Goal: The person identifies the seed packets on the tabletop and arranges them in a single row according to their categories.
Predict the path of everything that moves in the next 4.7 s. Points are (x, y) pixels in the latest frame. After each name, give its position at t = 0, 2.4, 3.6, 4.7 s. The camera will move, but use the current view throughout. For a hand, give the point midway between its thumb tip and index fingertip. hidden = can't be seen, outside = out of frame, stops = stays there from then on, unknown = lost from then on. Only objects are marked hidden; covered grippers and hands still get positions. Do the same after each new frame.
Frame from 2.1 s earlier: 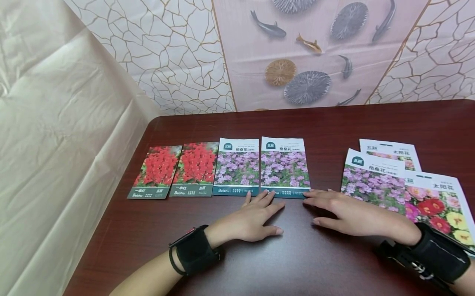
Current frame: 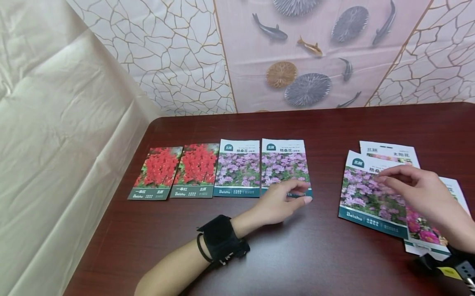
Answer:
purple flower seed packet: (373, 192) (368, 192) (349, 175) (340, 171)
left hand: (313, 192) (346, 210) (309, 254) unknown
right hand: (379, 176) (394, 188) (374, 173) (364, 168)

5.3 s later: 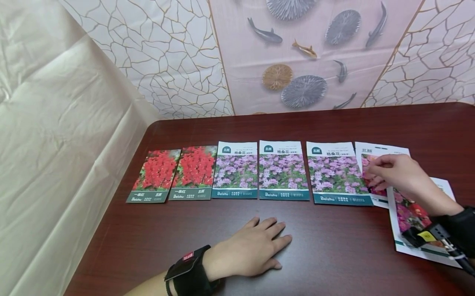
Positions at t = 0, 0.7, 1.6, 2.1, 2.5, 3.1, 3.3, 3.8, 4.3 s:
left hand: (292, 250) (305, 234) (325, 230) unknown
right hand: (366, 167) (353, 183) (337, 198) (336, 196) (336, 195) (348, 187) (354, 186) (367, 185) (371, 189)

